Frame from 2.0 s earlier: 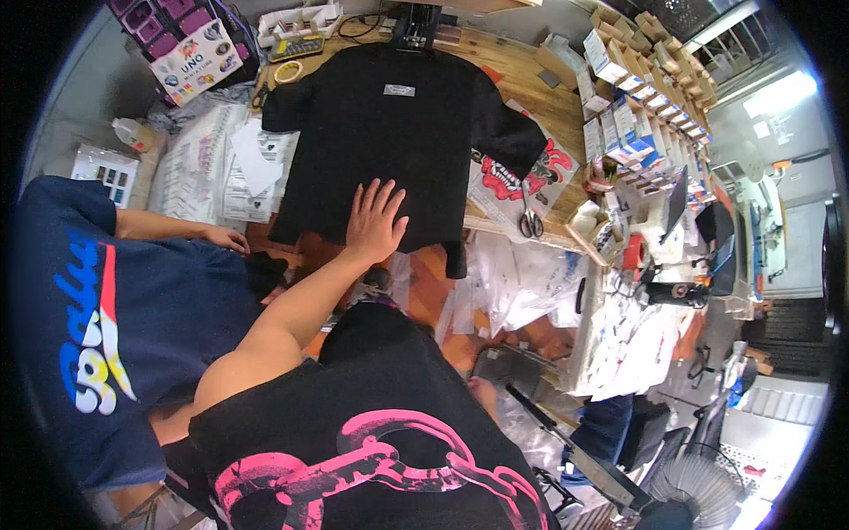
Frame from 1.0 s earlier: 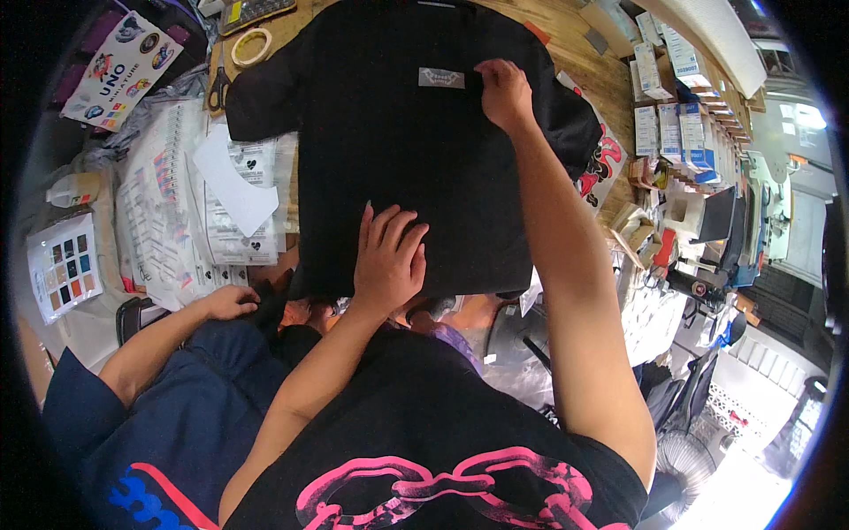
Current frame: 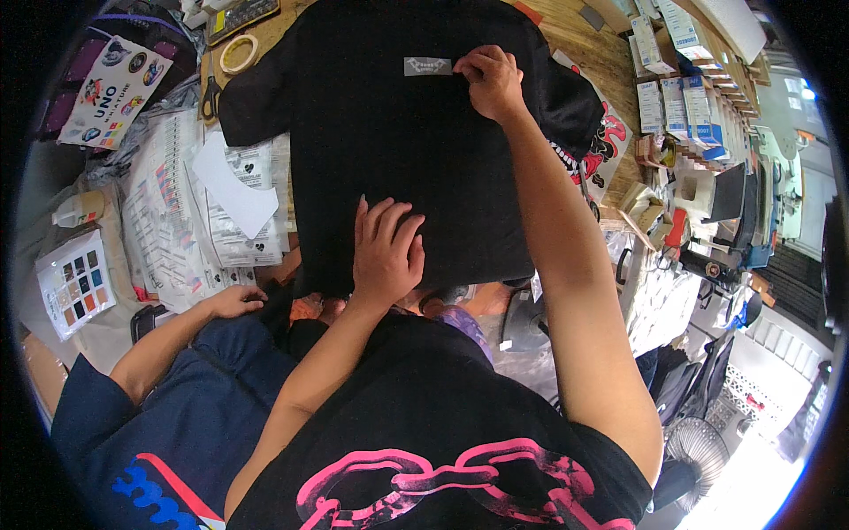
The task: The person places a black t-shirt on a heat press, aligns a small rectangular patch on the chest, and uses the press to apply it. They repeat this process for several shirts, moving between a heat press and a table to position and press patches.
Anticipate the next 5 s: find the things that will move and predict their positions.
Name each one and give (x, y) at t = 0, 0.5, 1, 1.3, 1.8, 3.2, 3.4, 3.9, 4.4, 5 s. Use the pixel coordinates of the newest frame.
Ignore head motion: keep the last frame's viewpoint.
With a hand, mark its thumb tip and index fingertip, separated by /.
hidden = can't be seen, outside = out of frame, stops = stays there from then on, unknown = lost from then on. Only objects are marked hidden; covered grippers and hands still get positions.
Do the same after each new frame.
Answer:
wide rectangular grey transfer patch: (428, 66) (426, 66) (426, 66) (431, 65) (429, 65) (426, 66) (428, 66) (427, 66) (427, 65) (450, 70)
left hand: (415, 240)/(417, 219) (415, 239)/(418, 219) (378, 115)/(381, 99) (389, 76)/(396, 60) (386, 76)/(397, 58) (378, 89)/(402, 70) (378, 87)/(403, 69) (378, 86)/(402, 67) (381, 64)/(398, 51) (515, 344)/(526, 346)
right hand: (465, 69)/(455, 68) (476, 64)/(467, 60) (530, 321)/(531, 323) (482, 369)/(483, 370) (504, 313)/(502, 309) (435, 101)/(453, 69) (439, 99)/(453, 69) (448, 101)/(453, 68) (449, 81)/(457, 62) (489, 398)/(490, 401)

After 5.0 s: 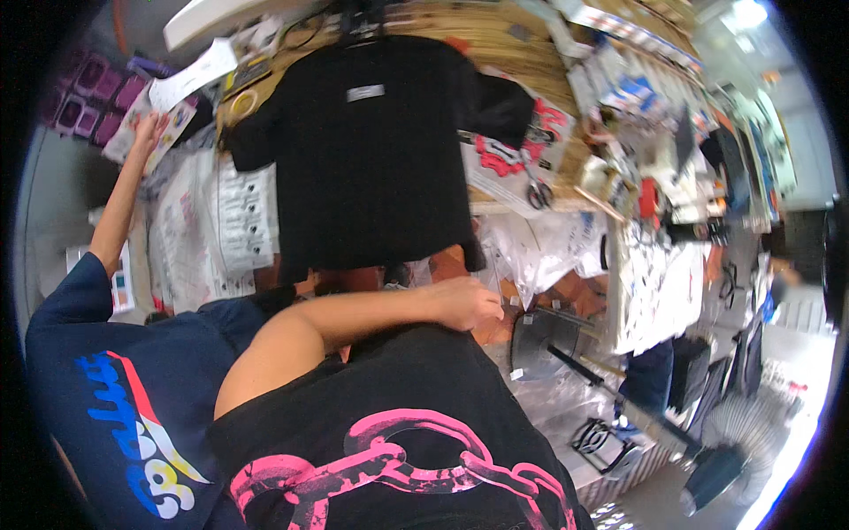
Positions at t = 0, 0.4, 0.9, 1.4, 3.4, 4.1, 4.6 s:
left hand: (480, 317)/(493, 319) (515, 350)/(521, 346) (544, 384)/(544, 379) (570, 428)/(569, 424) (644, 451)/(641, 450) (704, 407)/(702, 406) (719, 377)/(716, 377)
right hand: (500, 413)/(502, 417) (505, 407)/(504, 404) (460, 514)/(446, 526) (444, 516)/(426, 521) (666, 482)/(665, 481) (700, 440)/(699, 440) (727, 401)/(726, 401)

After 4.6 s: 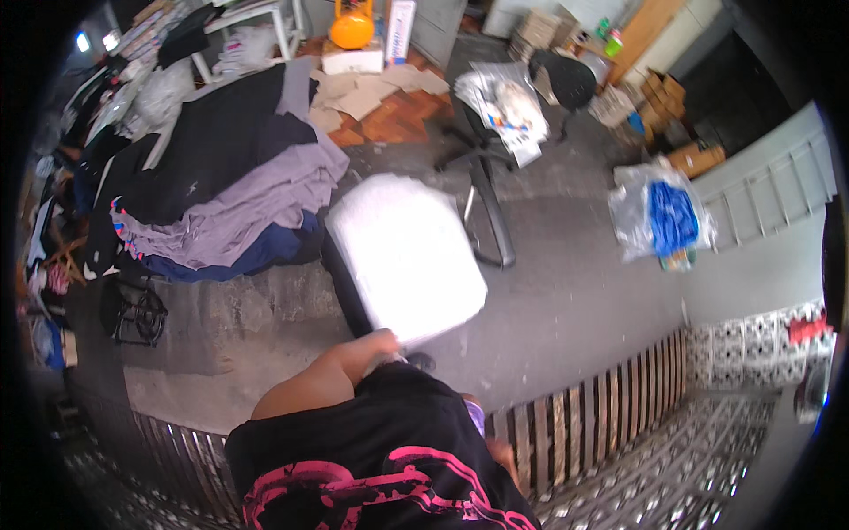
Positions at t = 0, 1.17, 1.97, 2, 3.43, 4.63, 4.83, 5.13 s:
left hand: (389, 347)/(387, 347) (491, 220)/(464, 213) (384, 76)/(376, 79) (375, 69)/(368, 72) (172, 120)/(174, 123) (178, 25)/(179, 23) (190, 21)/(191, 17) unknown
right hand: (487, 440)/(487, 440) (542, 188)/(541, 189) (428, 95)/(428, 97) (421, 90)/(421, 92) (215, 33)/(211, 40) (209, 12)/(212, 10) (204, 14)/(212, 7) unknown

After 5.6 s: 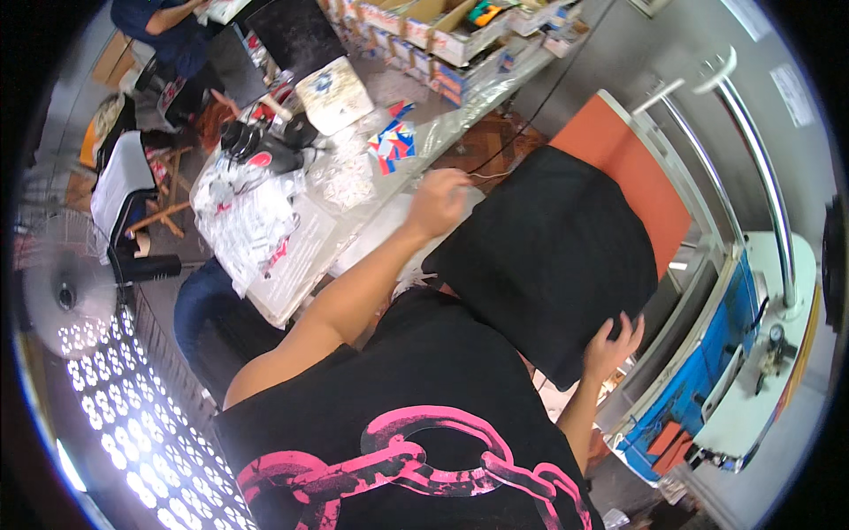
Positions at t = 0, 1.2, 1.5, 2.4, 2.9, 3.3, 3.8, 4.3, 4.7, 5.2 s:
small grey logo transfer patch: hidden (348, 156) (551, 252) (608, 223) stops
left hand: (463, 190)/(465, 182) (359, 156)/(353, 157) (542, 248)/(541, 246) (586, 230)/(602, 219) (585, 229)/(601, 218) unknown
right hand: (612, 323)/(625, 315) (582, 325)/(590, 314) (561, 268)/(557, 268) (599, 246)/(614, 236) (599, 246)/(613, 234) unknown

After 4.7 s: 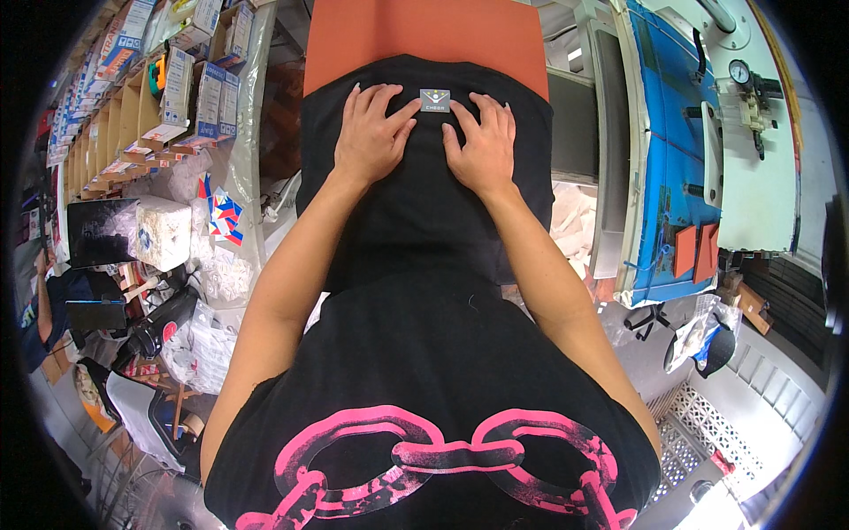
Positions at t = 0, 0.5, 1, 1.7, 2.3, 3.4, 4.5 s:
blue and white sliding heat press head: (702, 156) (702, 156) (702, 156) (670, 176) (409, 229) hidden hidden
right hand: (447, 128)/(456, 104) (448, 128)/(456, 103) (750, 264)/(746, 269) (686, 251)/(698, 250) (465, 257)/(608, 231) (426, 480)/(423, 479) (426, 487)/(422, 489)

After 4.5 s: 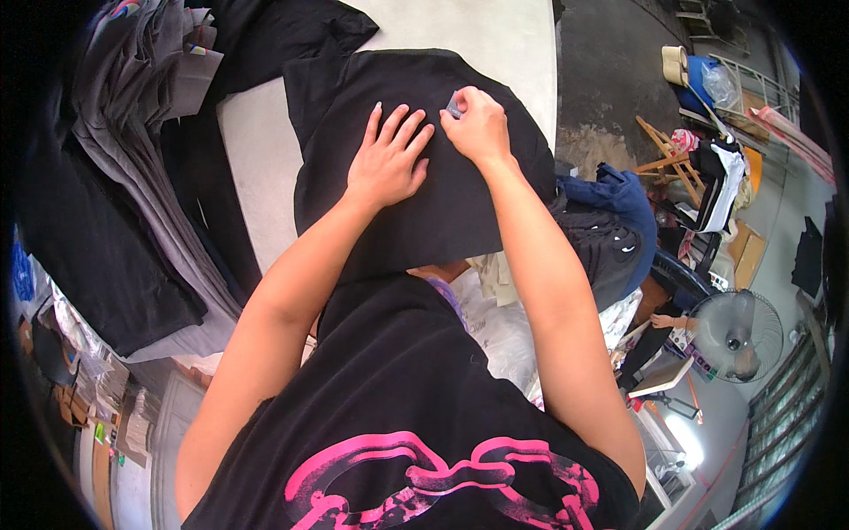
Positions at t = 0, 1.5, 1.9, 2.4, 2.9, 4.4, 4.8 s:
black t-shirt with chest logo and sleeve patch: (418, 172) (385, 175) (385, 169) (392, 176) (403, 185) (383, 187) (451, 217)
small clear sleeve patch film: hidden (526, 172) (530, 174) hidden hidden (474, 142) (501, 264)
left hand: (424, 161)/(432, 127) (489, 193)/(503, 186) (498, 178)/(512, 172) (531, 195)/(537, 187) (508, 188)/(512, 178) (489, 126)/(478, 124) (494, 263)/(493, 262)
right hand: (446, 111)/(458, 100) (524, 187)/(519, 187) (527, 184)/(519, 189) (514, 185)/(507, 180) (497, 188)/(494, 167) (471, 206)/(477, 180) (504, 282)/(504, 270)

